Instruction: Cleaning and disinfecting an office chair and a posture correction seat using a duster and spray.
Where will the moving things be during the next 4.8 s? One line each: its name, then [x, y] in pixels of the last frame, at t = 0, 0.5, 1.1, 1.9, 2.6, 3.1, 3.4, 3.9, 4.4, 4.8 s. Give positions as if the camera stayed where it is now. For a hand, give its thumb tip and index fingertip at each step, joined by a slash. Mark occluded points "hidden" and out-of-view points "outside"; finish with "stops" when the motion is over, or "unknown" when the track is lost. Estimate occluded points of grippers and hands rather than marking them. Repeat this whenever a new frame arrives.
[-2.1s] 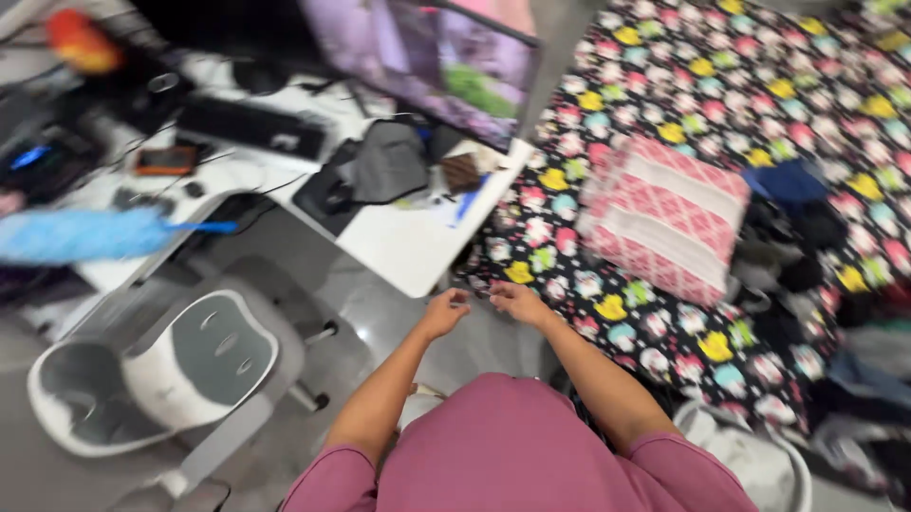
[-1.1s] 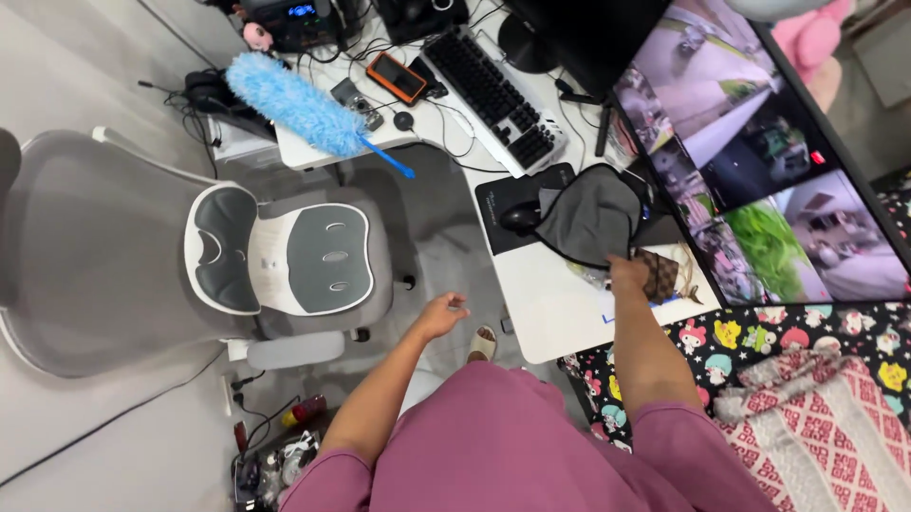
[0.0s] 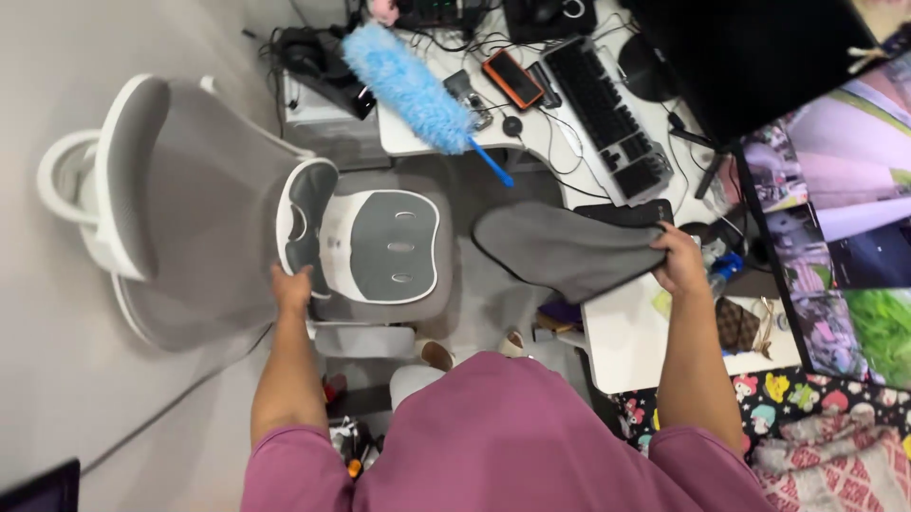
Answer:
blue fluffy duster: [416, 94] [416, 94] [426, 122] [363, 300] [408, 299] [424, 240] [465, 215] [407, 319] [389, 196] [449, 226]
gray cloth with black trim: [569, 249] [608, 322] stops
gray and white posture correction seat: [356, 242] [384, 250] [395, 253] [388, 254] [377, 293] [384, 300] [378, 313] [372, 329] [431, 324] [445, 304]
left hand: [310, 265]/[278, 257] [342, 262]/[338, 257] [356, 283]/[350, 276] [364, 321]/[359, 313] [360, 368]/[350, 361] [361, 372]/[351, 365] [361, 383]/[350, 375] [358, 399]/[347, 388] [410, 380]/[405, 367] [431, 352]/[425, 339]
right hand: [661, 244]/[654, 227] [593, 269]/[624, 243] [515, 225]/[521, 199] [462, 302]/[457, 299] [474, 340]/[476, 336] [487, 306]/[490, 301] [504, 287]/[510, 287] [500, 318]/[498, 306] [468, 274]/[471, 267] [513, 285]/[516, 278]

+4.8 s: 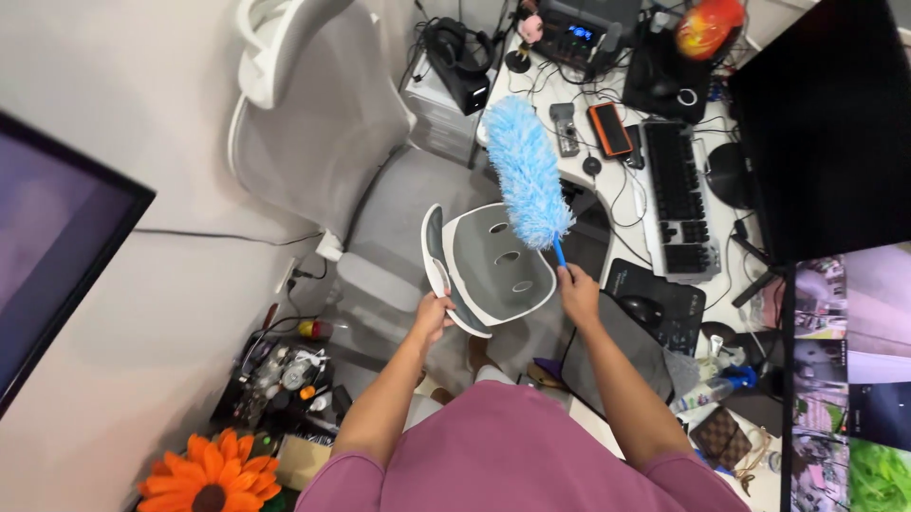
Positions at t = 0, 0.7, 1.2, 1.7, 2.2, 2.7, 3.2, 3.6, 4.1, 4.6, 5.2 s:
blue fluffy duster: [531, 182] [368, 119] [407, 107] [540, 124] [500, 165] [511, 238] [632, 336] [725, 499] outside outside outside
gray and white posture correction seat: [484, 266] [481, 253] [472, 247] [490, 234] [500, 281] [493, 326] [551, 379] [613, 474] outside outside outside
left hand: [453, 302]/[452, 290] [450, 283]/[448, 266] [447, 265]/[449, 253] [459, 262]/[459, 250] [466, 305]/[469, 293] [464, 328]/[469, 317] [525, 384]/[525, 373] [594, 456]/[587, 446] outside outside outside
right hand: [560, 265]/[562, 263] [324, 206]/[319, 210] [460, 200]/[452, 206] [565, 224]/[560, 231] [536, 257]/[533, 266] [535, 338]/[532, 343] [615, 446]/[607, 447] outside outside outside outside

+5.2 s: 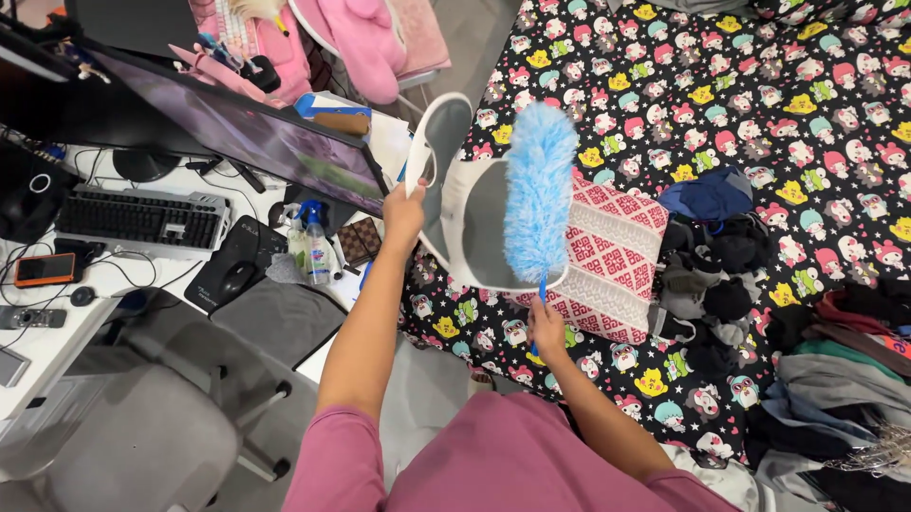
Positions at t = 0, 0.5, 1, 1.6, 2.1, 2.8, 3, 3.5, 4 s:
blue fluffy duster: [538, 199] [562, 223] [585, 188] [272, 329] outside outside outside outside outside
gray and white posture correction seat: [477, 210] [553, 238] [560, 256] [560, 256] hidden hidden hidden hidden hidden
gray mesh office chair: [135, 448] [135, 448] [135, 448] [135, 448] [135, 448] outside outside outside outside
left hand: [423, 187]/[427, 183] [505, 213]/[496, 197] [482, 235]/[475, 233] [297, 411]/[296, 400] outside outside outside outside outside
right hand: [535, 296]/[531, 316] [549, 299]/[539, 317] [550, 310]/[535, 323] [379, 383]/[388, 385] outside outside outside outside outside

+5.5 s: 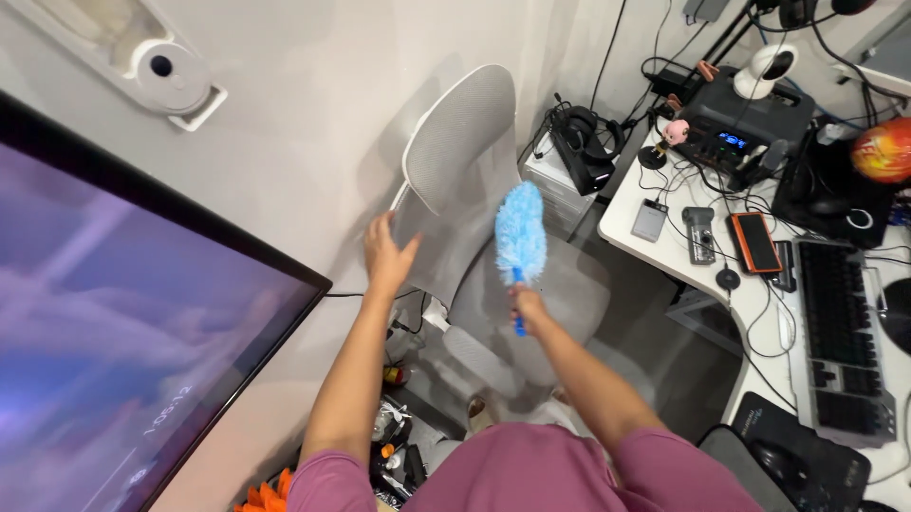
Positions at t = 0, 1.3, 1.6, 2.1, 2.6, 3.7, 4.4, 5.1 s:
blue fluffy duster: [520, 242] [501, 210] [514, 207] [518, 142] [485, 191] [482, 282] [495, 308] [472, 331]
left hand: [424, 235]/[395, 212] [431, 215]/[390, 209] [434, 215]/[391, 210] [438, 216]/[393, 209] [498, 347]/[478, 379] [477, 414]/[495, 387] [487, 387]/[491, 383] [511, 396]/[503, 401]
right hand: [517, 283]/[510, 295] [538, 157]/[524, 159] [535, 160]/[527, 159] [590, 72]/[568, 78] [560, 126]/[538, 129] [565, 276]/[552, 276] [564, 315]/[554, 309] [530, 365]/[530, 362]

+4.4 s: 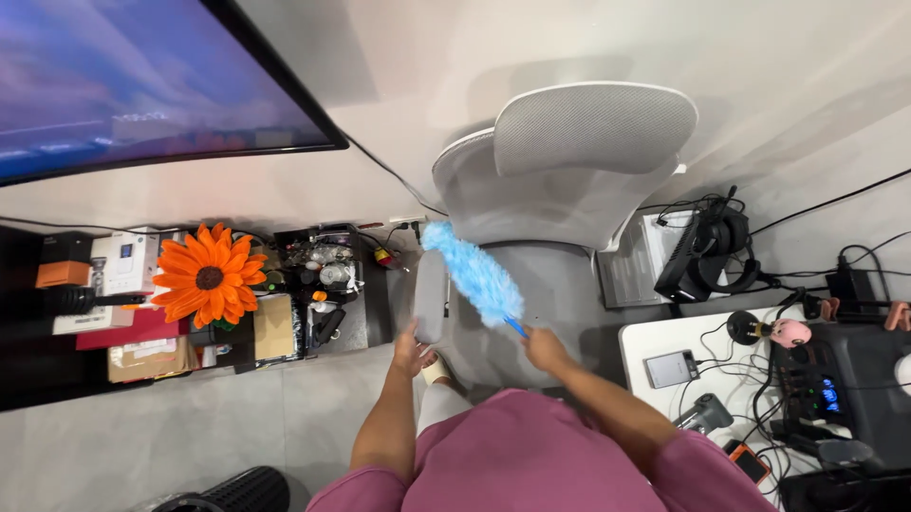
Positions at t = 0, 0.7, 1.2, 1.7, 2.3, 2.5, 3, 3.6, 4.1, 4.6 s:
blue fluffy duster: [478, 277] [448, 274] [549, 365] [582, 357] [504, 324] [558, 392] [531, 363] [593, 348] [526, 283] [555, 455]
gray mesh office chair: [527, 242] [527, 242] [527, 242] [534, 259] [530, 236] [515, 230] [513, 243] [510, 250] stops
left hand: [411, 315]/[419, 319] [417, 339]/[411, 337] [406, 196]/[414, 187] [485, 182]/[475, 146] [474, 187]/[467, 178] [460, 184]/[452, 180] [444, 211]/[438, 205] [443, 229]/[452, 204] [445, 230]/[453, 210] [439, 230]/[445, 213]
right hand: [516, 337]/[515, 327] [455, 339]/[458, 338] [510, 426]/[514, 423] [522, 388]/[526, 389] [499, 399]/[504, 398] [493, 413]/[496, 416] [478, 407]/[485, 409] [537, 347]/[537, 354] [502, 327]/[507, 326] [485, 439]/[491, 442]

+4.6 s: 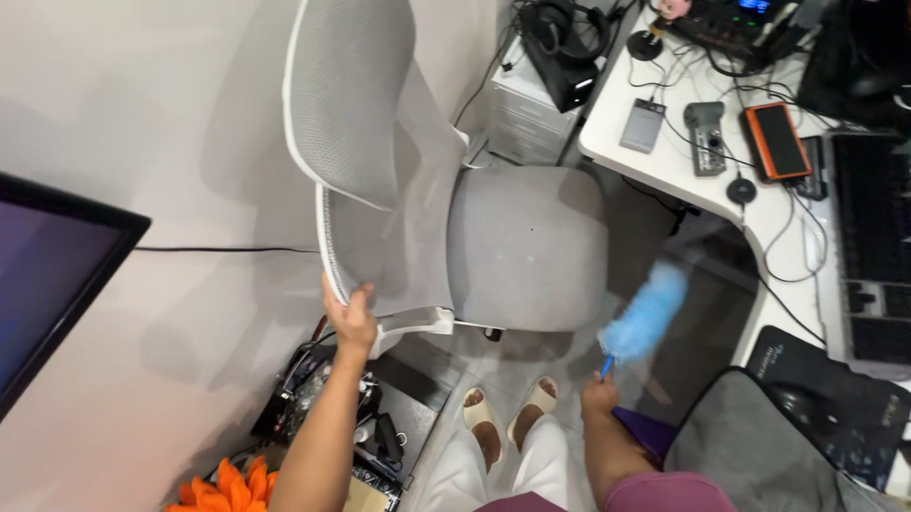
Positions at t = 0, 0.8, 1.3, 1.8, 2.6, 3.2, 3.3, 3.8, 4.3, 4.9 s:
blue fluffy duster: [642, 316] [507, 366] [596, 322] [665, 269] [523, 240] [514, 289] [527, 293] [662, 369] [743, 392] [732, 392]
gray mesh office chair: [441, 220] [442, 236] [449, 245] [438, 223] [464, 223] [465, 206] [465, 206] [465, 206] [472, 237] [532, 240]
left hand: [365, 289]/[351, 269] [364, 302]/[353, 282] [370, 299]/[360, 281] [348, 258]/[329, 254] [377, 262]/[359, 266] [405, 287]/[371, 269] [447, 311]/[416, 292] [455, 287]/[442, 260] [411, 271]/[400, 246] [581, 343]/[552, 306]
right hand: [587, 368]/[592, 363] [508, 391]/[508, 392] [616, 348]/[620, 338] [651, 343]/[650, 336] [561, 301]/[561, 295] [589, 345]/[584, 337] [608, 364]/[604, 354] [687, 500]/[690, 489] outside outside

